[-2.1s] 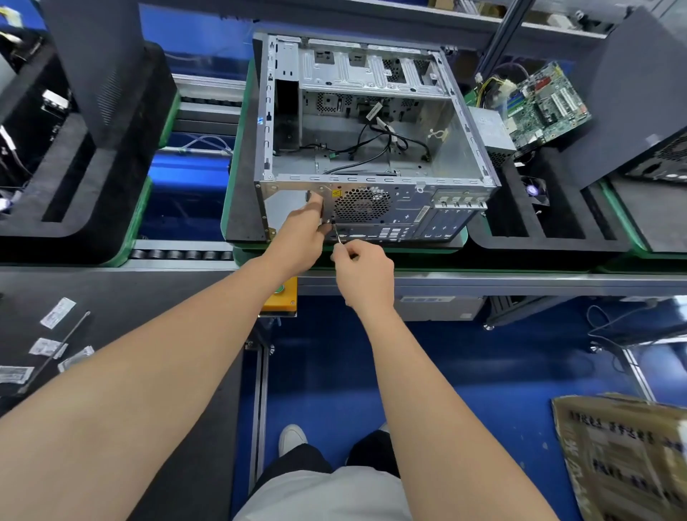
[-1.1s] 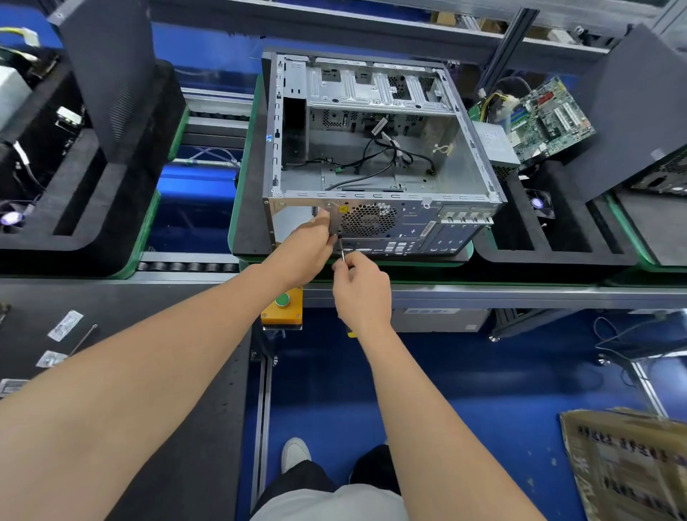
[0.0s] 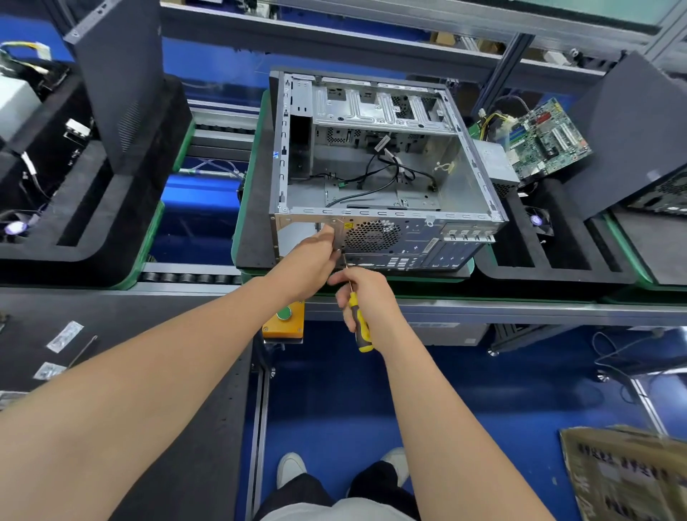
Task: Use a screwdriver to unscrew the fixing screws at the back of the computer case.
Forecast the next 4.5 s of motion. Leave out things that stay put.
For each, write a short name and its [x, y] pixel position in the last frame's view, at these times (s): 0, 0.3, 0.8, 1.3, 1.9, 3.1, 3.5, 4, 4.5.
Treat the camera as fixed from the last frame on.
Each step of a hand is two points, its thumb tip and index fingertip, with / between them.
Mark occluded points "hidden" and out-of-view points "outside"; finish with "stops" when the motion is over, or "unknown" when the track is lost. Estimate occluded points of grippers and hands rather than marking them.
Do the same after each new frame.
yellow and gray screwdriver: [356, 310] [364, 299] [346, 265] [358, 305] [354, 302] [362, 306] [346, 260] [353, 307] [343, 310]
left hand: [336, 251]/[332, 247] [337, 251]/[332, 249] [337, 252]/[333, 248] [337, 251]/[333, 248] [337, 251]/[333, 248] [334, 252]/[334, 249] [324, 255]/[331, 248] [319, 254]/[329, 246] [316, 259]/[327, 249]
right hand: [347, 275]/[332, 284] [348, 273]/[337, 269] [349, 275]/[349, 282] [348, 272]/[332, 277] [348, 272]/[335, 279] [346, 269]/[337, 262] [349, 266]/[345, 279] [347, 259]/[331, 268] [339, 256]/[333, 260]

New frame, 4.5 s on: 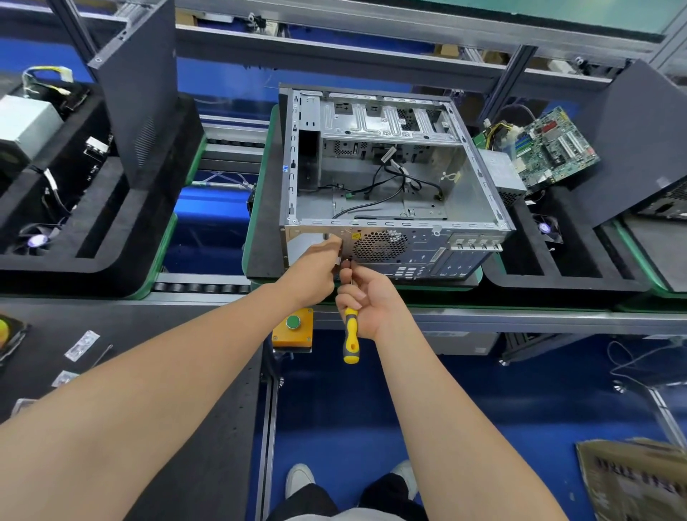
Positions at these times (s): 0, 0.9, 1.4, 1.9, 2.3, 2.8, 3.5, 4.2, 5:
yellow and gray screwdriver: [351, 319] [362, 273] [383, 286] [483, 293] [559, 326] [539, 287] [472, 317] [416, 332] [417, 323]
left hand: [324, 269]/[335, 258] [322, 271]/[341, 250] [331, 281]/[341, 243] [434, 300]/[439, 290] [516, 266]/[529, 259] [519, 262]/[517, 257] [484, 309]/[476, 310] [415, 252]/[419, 245] [413, 214]/[396, 214]
right hand: [347, 266]/[341, 270] [348, 266]/[347, 278] [368, 272]/[361, 283] [473, 280]/[463, 299] [553, 256]/[541, 270] [527, 249]/[532, 251] [476, 298]/[470, 299] [410, 320]/[403, 331] [420, 304]/[400, 290]

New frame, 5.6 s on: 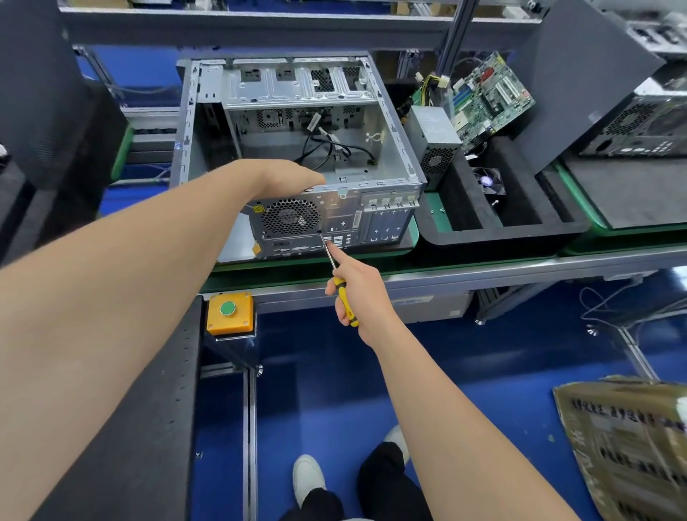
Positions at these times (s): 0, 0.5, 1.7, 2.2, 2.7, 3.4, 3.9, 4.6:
yellow and gray screwdriver: [340, 287] [337, 280] [328, 254] [332, 282] [327, 281] [339, 282] [327, 255] [339, 281]
left hand: [324, 177]/[310, 178] [323, 177]/[311, 180] [323, 178]/[306, 180] [316, 181]/[295, 189] [319, 182]/[296, 191] [319, 181]/[300, 200] [319, 181]/[298, 195] [317, 182]/[295, 196]
right hand: [341, 274]/[324, 243] [342, 272]/[326, 239] [334, 257]/[329, 277] [323, 259]/[317, 267] [329, 255]/[317, 268] [326, 261]/[322, 270] [334, 260]/[326, 274] [325, 261]/[315, 266]

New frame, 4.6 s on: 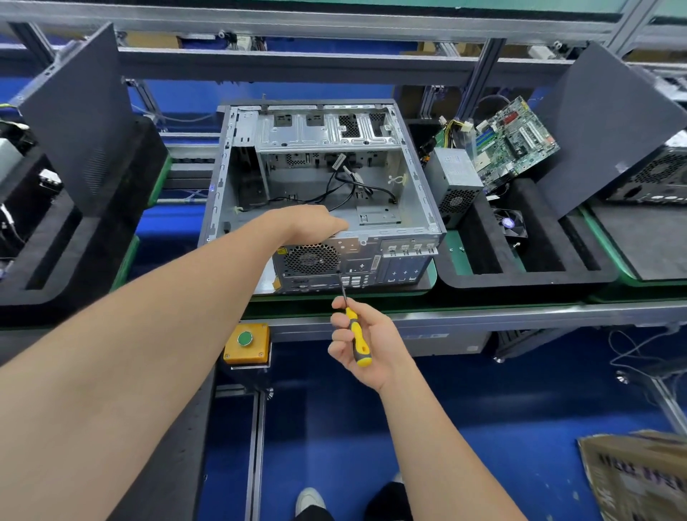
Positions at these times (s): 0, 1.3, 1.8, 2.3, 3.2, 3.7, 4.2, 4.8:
yellow and gray screwdriver: [354, 324] [359, 320] [344, 289] [349, 327] [343, 288] [357, 322] [347, 322] [351, 326]
left hand: [338, 225]/[317, 238] [333, 230]/[319, 221] [336, 228]/[318, 226] stops
right hand: [342, 303]/[332, 308] [344, 301]/[333, 302] [348, 299]/[344, 310] [341, 303]/[329, 310] [348, 296]/[352, 311] [341, 293]/[322, 288] [343, 297]/[327, 299] [346, 305]/[329, 307]

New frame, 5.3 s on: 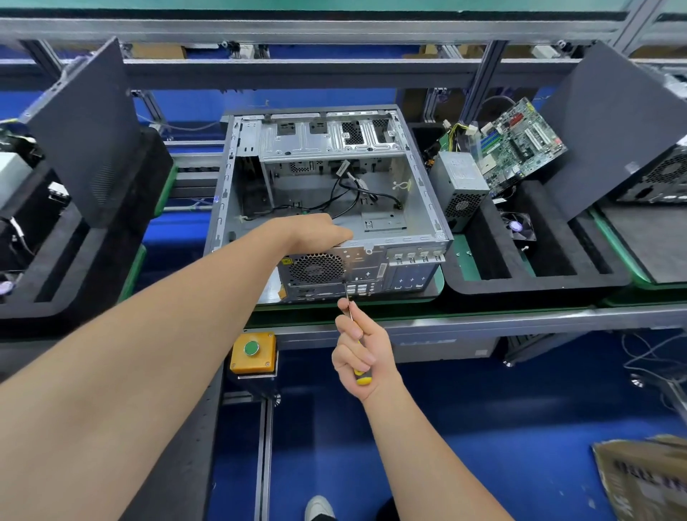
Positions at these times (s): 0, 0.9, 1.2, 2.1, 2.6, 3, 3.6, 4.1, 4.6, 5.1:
yellow and gray screwdriver: [357, 338] [359, 338] [362, 332] [348, 298] [361, 335] [357, 332] [357, 356] [347, 342] [360, 356] [442, 339]
left hand: [343, 238]/[323, 235] [343, 236]/[323, 237] [343, 237]/[323, 235] [342, 237]/[322, 237] [343, 236]/[323, 235] [343, 237]/[323, 241] [341, 239]/[322, 236] [342, 237]/[323, 239] [341, 236]/[320, 236] [347, 233]/[322, 250]
right hand: [346, 309]/[335, 309] [353, 312]/[336, 320] [350, 307]/[339, 314] [350, 302]/[350, 321] [348, 299]/[338, 304] [345, 299]/[335, 306] [344, 298]/[345, 306] [344, 288]/[333, 289] [349, 297]/[343, 301] [439, 280]/[433, 281]

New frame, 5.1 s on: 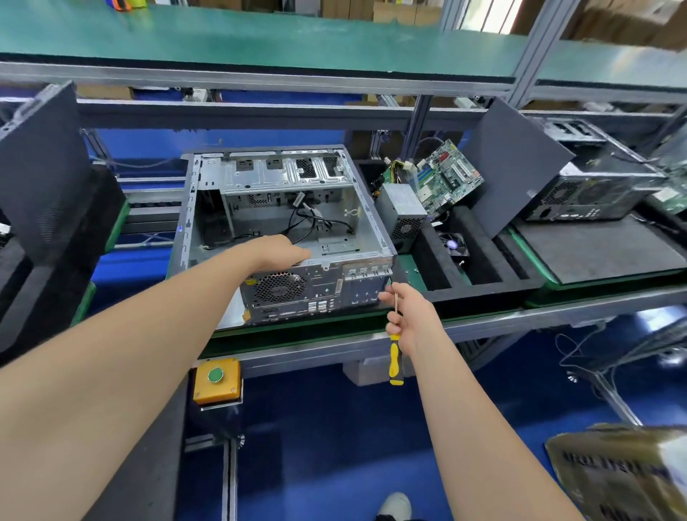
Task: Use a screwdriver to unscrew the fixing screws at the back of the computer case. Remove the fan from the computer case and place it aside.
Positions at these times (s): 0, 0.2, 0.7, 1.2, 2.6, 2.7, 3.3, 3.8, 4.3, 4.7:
yellow and gray screwdriver: [395, 342] [423, 317] [430, 290] [433, 274] [424, 283] stops
black square case fan: hidden hidden hidden hidden hidden hidden [297, 263] [329, 168] [406, 146] [426, 212]
left hand: [306, 254]/[283, 270] [312, 256]/[295, 262] [348, 212]/[351, 222] [437, 259]/[427, 263] [369, 190]/[377, 192] [328, 210]/[330, 215] [292, 262]/[292, 266] [315, 164]/[318, 168] [392, 154]/[386, 143] [424, 209]/[416, 211]
right hand: [389, 291]/[384, 293] [417, 272]/[410, 273] [417, 256]/[412, 257] [433, 259]/[426, 252] [397, 180]/[393, 183] [359, 186]/[356, 185] [306, 263]/[307, 266] [339, 148]/[333, 162] [414, 144]/[405, 159] [427, 193]/[441, 213]

